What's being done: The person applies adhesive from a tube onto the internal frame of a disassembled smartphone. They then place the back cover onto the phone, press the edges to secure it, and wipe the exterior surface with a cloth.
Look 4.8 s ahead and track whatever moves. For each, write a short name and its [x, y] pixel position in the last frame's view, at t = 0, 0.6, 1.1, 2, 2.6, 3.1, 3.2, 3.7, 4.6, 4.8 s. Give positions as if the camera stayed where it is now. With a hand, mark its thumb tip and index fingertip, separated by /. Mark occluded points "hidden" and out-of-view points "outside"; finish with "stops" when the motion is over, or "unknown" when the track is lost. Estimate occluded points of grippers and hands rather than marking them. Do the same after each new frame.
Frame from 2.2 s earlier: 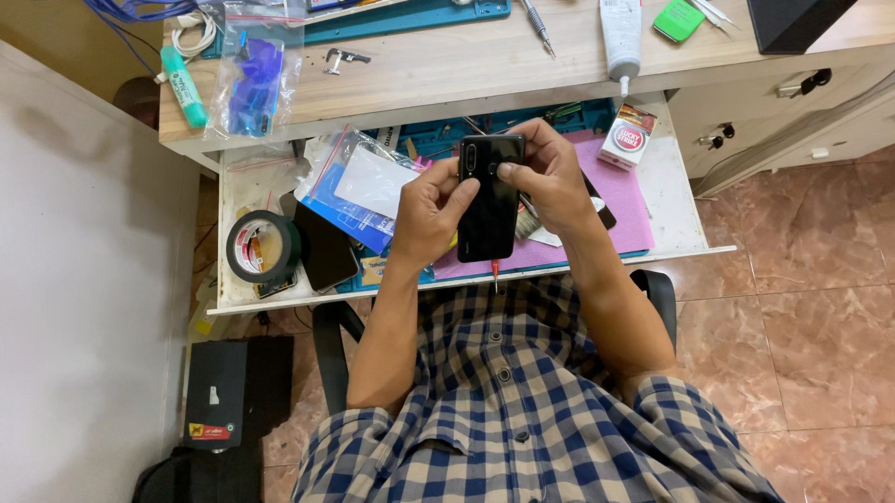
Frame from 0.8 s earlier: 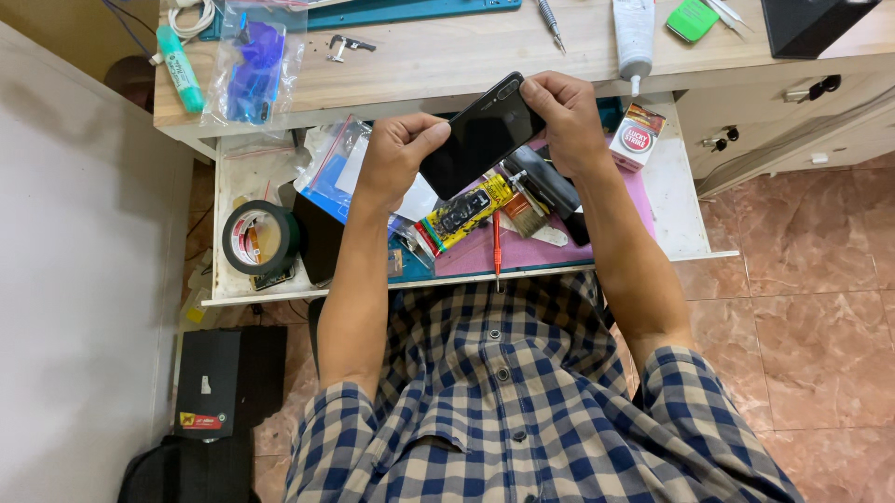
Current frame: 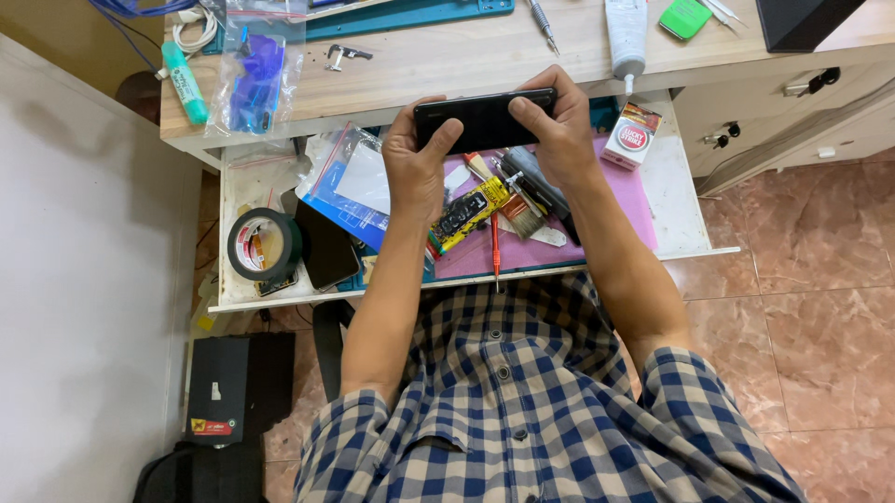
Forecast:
black smartphone: [484, 122] [473, 147] [469, 155] [483, 151] [492, 162] [507, 164] [508, 163] [509, 149] [478, 162] [480, 171]
left hand: [456, 123]/[440, 103] [458, 126]/[445, 123] [457, 129]/[444, 120] [471, 139]/[472, 152] [474, 139]/[474, 160] [499, 150]/[497, 128] [494, 144]/[495, 121] [465, 108]/[491, 110] [460, 101]/[466, 107] [472, 110]/[477, 115]
right hand: [512, 103]/[526, 100] [490, 130]/[486, 134] [479, 140]/[478, 146] [495, 119]/[488, 115] [499, 132]/[494, 127] [510, 120]/[513, 129] [509, 117]/[516, 128] [504, 110]/[503, 123] [490, 125]/[498, 137] [498, 113]/[504, 126]

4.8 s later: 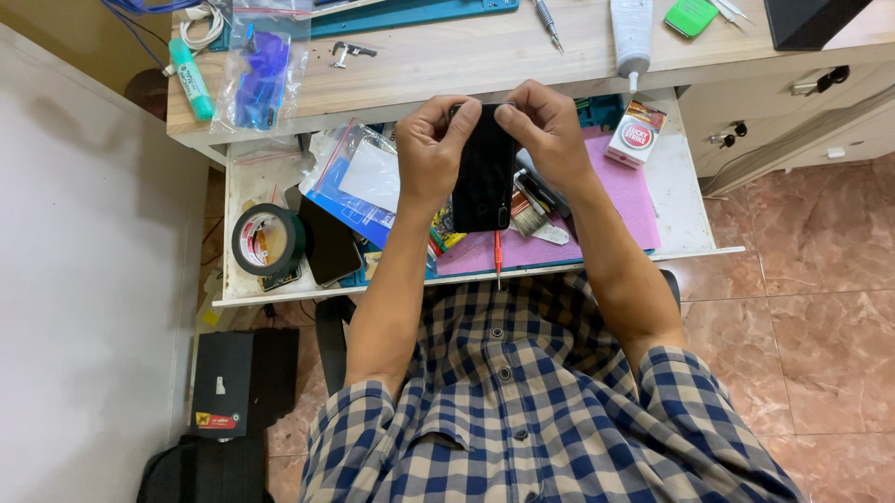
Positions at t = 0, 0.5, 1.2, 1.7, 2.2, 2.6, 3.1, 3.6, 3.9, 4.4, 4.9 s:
black smartphone: [482, 166] [494, 146] [483, 117] [493, 114] [494, 114] [490, 119] [488, 146] [480, 120] [473, 107] [467, 127] [477, 132]
left hand: [475, 105]/[480, 110] [487, 139]/[479, 160] [464, 123]/[449, 117] [437, 114]/[445, 106] [427, 110]/[442, 113] [426, 102]/[441, 102] [441, 100]/[461, 107] [468, 114]/[451, 151] [453, 106]/[473, 113] [458, 124]/[437, 89] [482, 126]/[449, 68]
right hand: [501, 108]/[508, 121] [525, 87]/[535, 108] [507, 105]/[513, 96] [511, 104]/[532, 91] [513, 104]/[532, 95] [505, 117]/[531, 110] [494, 117]/[498, 139] [490, 117]/[501, 86] [470, 145]/[474, 95] [499, 146]/[467, 130] [508, 119]/[459, 123]

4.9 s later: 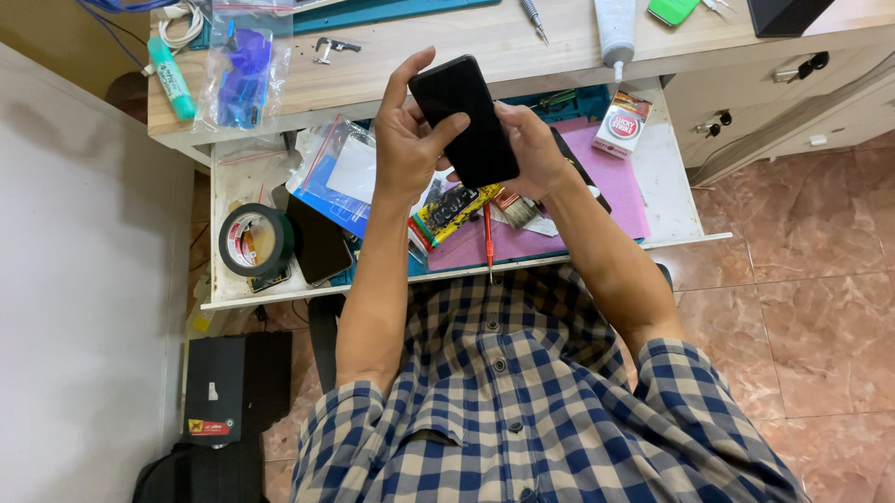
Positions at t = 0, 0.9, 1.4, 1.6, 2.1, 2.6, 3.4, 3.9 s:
black smartphone: [464, 123] [468, 124] [453, 116] [460, 115] [474, 129] [456, 148] stops
left hand: [469, 117]/[434, 58] [476, 118]/[447, 61] [462, 112]/[417, 59] [466, 116]/[436, 93] [469, 144]/[462, 124] [468, 166]/[472, 150] [482, 176]/[489, 160] [487, 181]/[494, 163]
right hand: [495, 109]/[446, 115] [502, 113]/[454, 115] [470, 129]/[458, 125] [479, 128]/[463, 120] [482, 142]/[475, 104] [499, 145]/[501, 147] [489, 174]/[484, 173] [492, 172]/[487, 172]

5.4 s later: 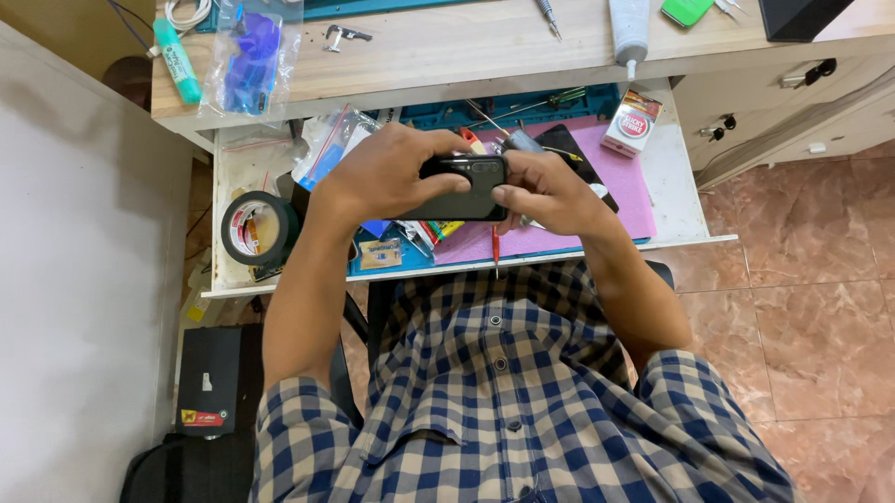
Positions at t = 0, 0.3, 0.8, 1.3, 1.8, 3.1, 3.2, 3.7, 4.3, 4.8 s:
black smartphone: [445, 189] [452, 190] [473, 198] [481, 203] [493, 200] [486, 177] [487, 175] [502, 172] [511, 167] [512, 201]
left hand: [465, 181]/[470, 154] [474, 181]/[468, 173] [489, 177]/[483, 177] [478, 155]/[486, 176] [469, 156]/[483, 170] [466, 153]/[474, 178] [457, 143]/[478, 167] [483, 165]/[482, 158] [491, 152]/[476, 108] [464, 158]/[469, 135]
right hand: [492, 193]/[488, 194] [496, 181]/[495, 180] [508, 148]/[498, 163] [508, 140]/[499, 152] [505, 152]/[502, 156] [502, 169]/[520, 116] [504, 167]/[532, 109] [514, 162]/[510, 119] [520, 158]/[509, 116] [523, 197]/[490, 138]

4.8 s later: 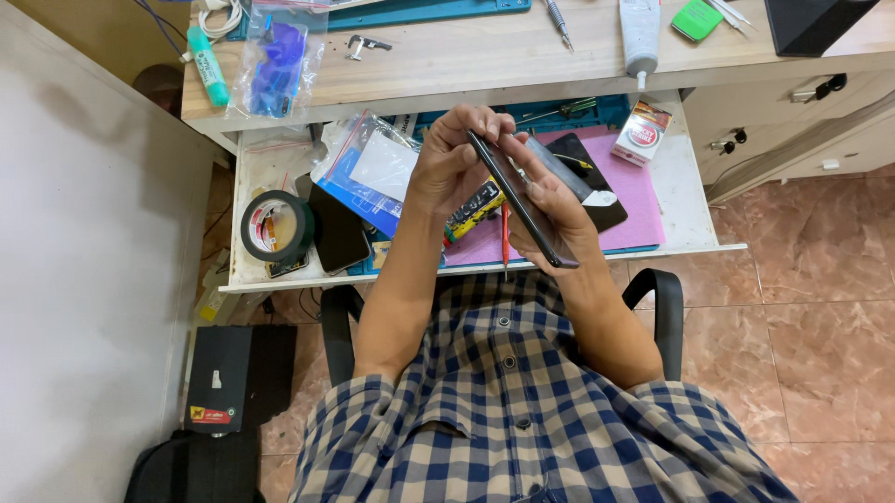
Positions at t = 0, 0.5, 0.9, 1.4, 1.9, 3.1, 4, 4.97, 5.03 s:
black smartphone: [522, 198] [518, 211] [504, 199] [513, 206] [514, 229] [530, 174] [517, 88] [436, 64] [436, 63]
left hand: [476, 155]/[481, 134] [477, 157]/[488, 114] [488, 150]/[492, 142] [506, 189]/[508, 179] [517, 194]/[520, 188] [510, 116]/[514, 116] [480, 45]/[465, 29] [422, 45]/[407, 16] [422, 46]/[407, 17]
right hand: [532, 194]/[501, 137] [532, 205]/[527, 141] [512, 206]/[565, 128] [526, 219]/[544, 146] [531, 171]/[524, 180] [547, 153]/[545, 143] [533, 86]/[531, 89] outside outside

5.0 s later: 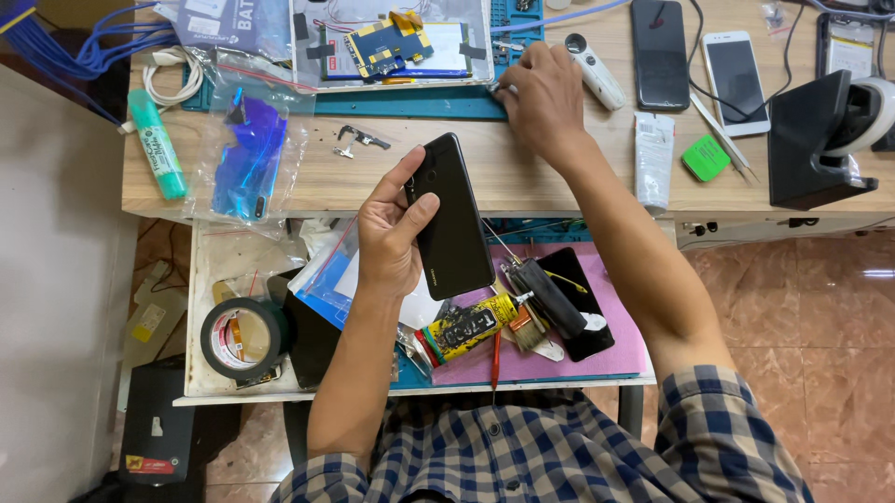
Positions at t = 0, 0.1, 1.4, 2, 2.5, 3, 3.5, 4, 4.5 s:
black smartphone: [447, 217] [448, 215] [449, 218] [448, 218] [432, 213] [454, 225] [460, 230] [459, 231] [488, 192]
small white cloth: [499, 88] [507, 86] hidden hidden outside [564, 63] [520, 140] [478, 212] [587, 163]
left hand: [435, 201]/[417, 153] [435, 201]/[417, 153] [435, 199]/[420, 154] [434, 199]/[420, 154] [420, 195]/[409, 152] [445, 207]/[434, 161] [436, 209]/[439, 181] [464, 215]/[462, 172] [504, 178]/[522, 122]

